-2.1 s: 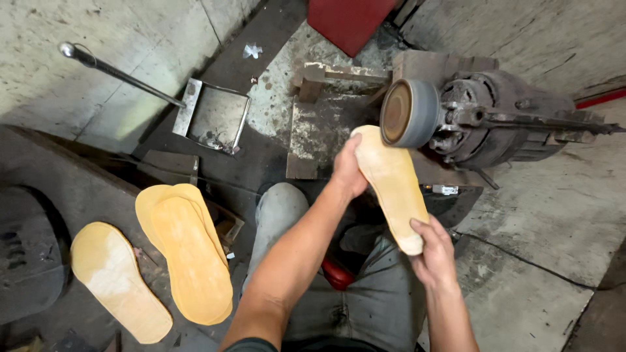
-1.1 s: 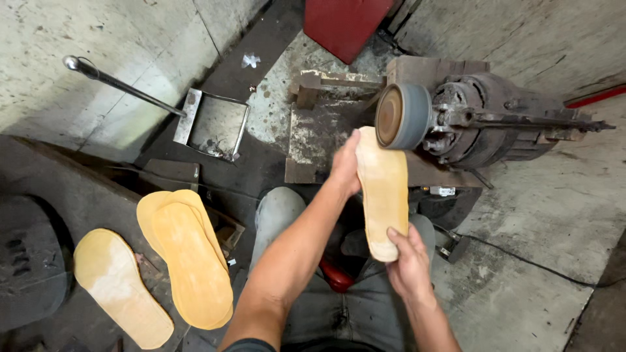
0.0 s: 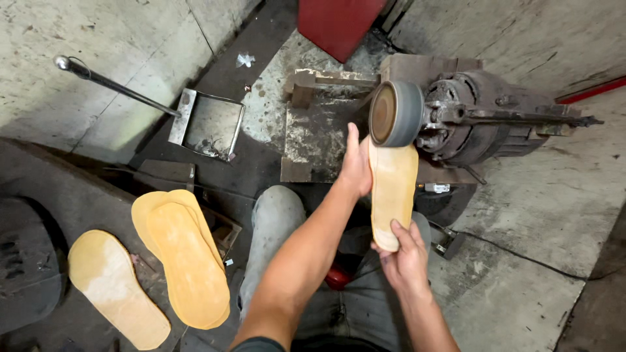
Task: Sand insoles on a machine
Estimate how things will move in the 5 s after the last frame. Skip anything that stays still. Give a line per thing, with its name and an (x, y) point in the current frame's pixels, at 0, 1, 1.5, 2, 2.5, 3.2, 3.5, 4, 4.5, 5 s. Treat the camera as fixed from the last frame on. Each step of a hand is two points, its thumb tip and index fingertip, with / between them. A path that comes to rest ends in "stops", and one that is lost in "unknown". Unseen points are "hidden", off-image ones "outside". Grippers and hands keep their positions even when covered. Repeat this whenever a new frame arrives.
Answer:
yellow insole: (393, 188) (391, 196) (389, 180) (381, 172) (380, 177) (403, 210) (368, 173) (344, 134) (367, 176) (364, 228)
left hand: (351, 125)/(396, 127) (354, 137)/(389, 136) (362, 127)/(379, 124) (359, 138)/(358, 127) (355, 151)/(353, 130) (405, 188)/(411, 162) (381, 204)/(377, 204) (345, 133)/(347, 131) (358, 195)/(350, 178) (344, 302)/(340, 306)
right hand: (392, 222)/(395, 216) (394, 236)/(396, 230) (401, 217)/(402, 209) (396, 207)/(398, 198) (402, 210)/(404, 200) (426, 199)/(428, 198) (395, 187)/(403, 177) (379, 155)/(384, 146) (394, 193)/(395, 186) (379, 241)/(384, 229)

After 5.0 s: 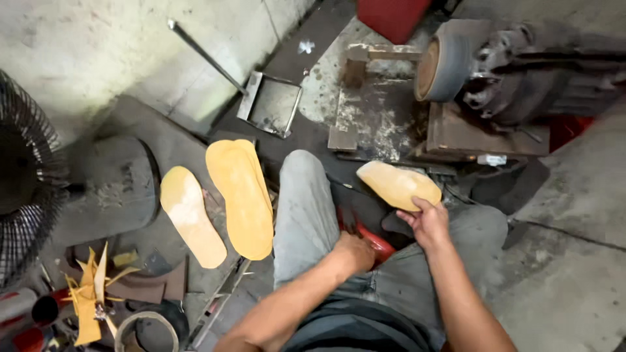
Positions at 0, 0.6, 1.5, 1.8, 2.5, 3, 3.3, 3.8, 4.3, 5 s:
yellow insole: (399, 186) (407, 179) (392, 164) (384, 162) (394, 136) (370, 91) (387, 89) (378, 90) (404, 97) (415, 80)
left hand: (373, 251)/(370, 258) (378, 274)/(381, 267) (384, 214)/(374, 229) (385, 210)/(375, 223) (373, 125)/(386, 129) (374, 95)/(379, 97) (392, 97)/(398, 98) (381, 97)/(391, 97) (405, 107)/(412, 107) (393, 68)/(422, 66)
right hand: (413, 198)/(420, 189) (421, 186)/(424, 183) (408, 172)/(411, 171) (402, 170)/(404, 169) (403, 144)/(406, 137) (402, 99)/(401, 97) (412, 107)/(417, 102) (406, 102)/(408, 96) (424, 125)/(430, 118) (431, 110)/(440, 99)

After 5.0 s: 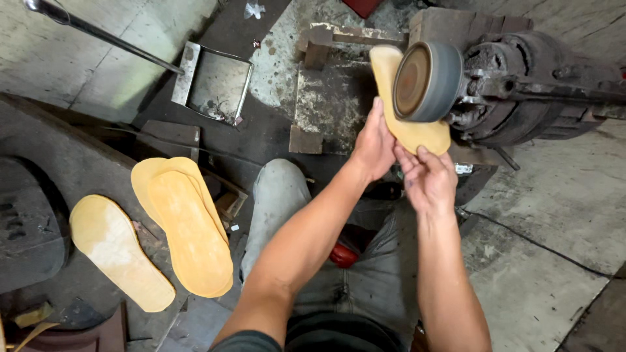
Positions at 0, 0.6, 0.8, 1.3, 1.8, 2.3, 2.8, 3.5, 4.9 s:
yellow insole: (401, 110) (398, 122) (394, 113) (410, 133) (398, 126) (361, 96) (384, 120) (394, 139) (403, 145)
left hand: (377, 95)/(409, 91) (388, 119)/(401, 115) (381, 114)/(394, 107) (393, 122)/(398, 115) (387, 112)/(387, 106) (346, 92)/(348, 84) (367, 109)/(374, 103) (373, 108)/(378, 108) (377, 105)/(387, 111)
right hand: (418, 148)/(427, 135) (414, 164)/(421, 150) (411, 161)/(419, 147) (425, 182)/(431, 168) (417, 173)/(424, 161) (406, 129)/(410, 129) (426, 156)/(430, 152) (425, 169)/(426, 167) (426, 178)/(430, 174)

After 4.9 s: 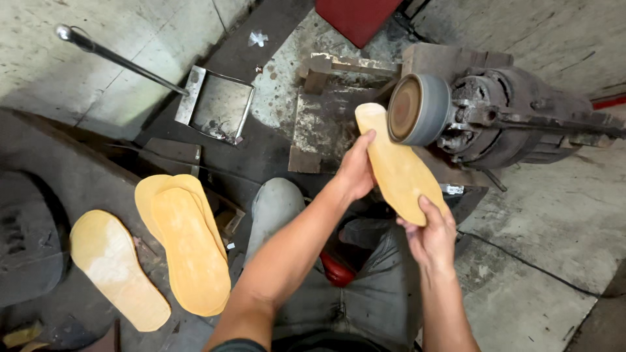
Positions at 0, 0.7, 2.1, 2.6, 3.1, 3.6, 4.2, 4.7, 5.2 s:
yellow insole: (398, 166) (407, 176) (416, 188) (409, 191) (402, 187) (404, 183) (391, 153) (411, 173) (394, 151)
left hand: (374, 129)/(383, 135) (368, 120)/(375, 130) (368, 116)/(412, 119) (370, 120)/(409, 123) (357, 122)/(396, 122) (355, 121)/(399, 118) (340, 102)/(377, 95) (366, 119)/(401, 122) (362, 109)/(386, 107)
right hand: (420, 197)/(424, 194) (434, 208)/(437, 205) (431, 226)/(433, 218) (426, 232)/(429, 219) (416, 229)/(417, 217) (418, 226)/(418, 218) (411, 182)/(416, 181) (432, 208)/(437, 208) (416, 180)/(420, 180)

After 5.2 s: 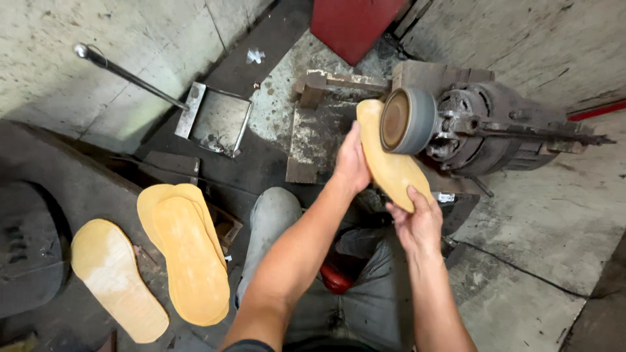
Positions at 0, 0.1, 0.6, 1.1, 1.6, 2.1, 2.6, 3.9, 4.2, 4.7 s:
yellow insole: (388, 158) (394, 169) (404, 185) (406, 189) (403, 196) (404, 201) (387, 191) (371, 134) (375, 125) (333, 196)
left hand: (358, 120)/(380, 118) (363, 130)/(381, 130) (374, 136)/(386, 134) (366, 129)/(393, 129) (380, 160)/(387, 140) (381, 169)/(386, 143) (360, 169)/(358, 138) (356, 126)/(357, 116) (365, 128)/(370, 118) (318, 187)/(310, 170)
right hand: (410, 186)/(414, 186) (412, 199)/(417, 198) (423, 223)/(423, 214) (427, 226)/(428, 220) (425, 235)/(424, 227) (424, 241)/(422, 231) (412, 227)/(408, 218) (382, 159)/(389, 153) (388, 166)/(394, 156) (349, 250)/(350, 231)

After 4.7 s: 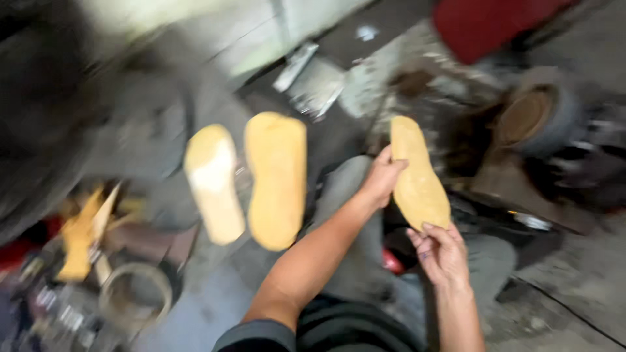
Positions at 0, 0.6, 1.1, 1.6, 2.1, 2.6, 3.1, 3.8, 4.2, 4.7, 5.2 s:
yellow insole: (417, 176) (277, 180) stops
yellow insole with white patch: (214, 184) (214, 184) (217, 180) (428, 143) (470, 116) (470, 119) (484, 138) (482, 147) (479, 111) (480, 128) (487, 148)
left hand: (408, 160)/(403, 143) (241, 173)/(232, 164) (221, 185)/(176, 165) (429, 133)/(417, 118) (471, 113)/(482, 114) (470, 121)/(481, 122) (483, 139)/(494, 142) (479, 147)/(493, 150) (475, 110)/(495, 116) (472, 111)/(492, 120) (476, 123)/(493, 133)
right hand: (423, 227)/(430, 210) (382, 231)/(377, 216) (384, 235)/(381, 220) (445, 188)/(441, 187) (487, 146)/(490, 148) (490, 153)/(494, 157) (501, 174)/(504, 178) (501, 180)/(504, 181) (497, 151)/(501, 160) (499, 165)/(502, 171) (503, 191)/(506, 194)

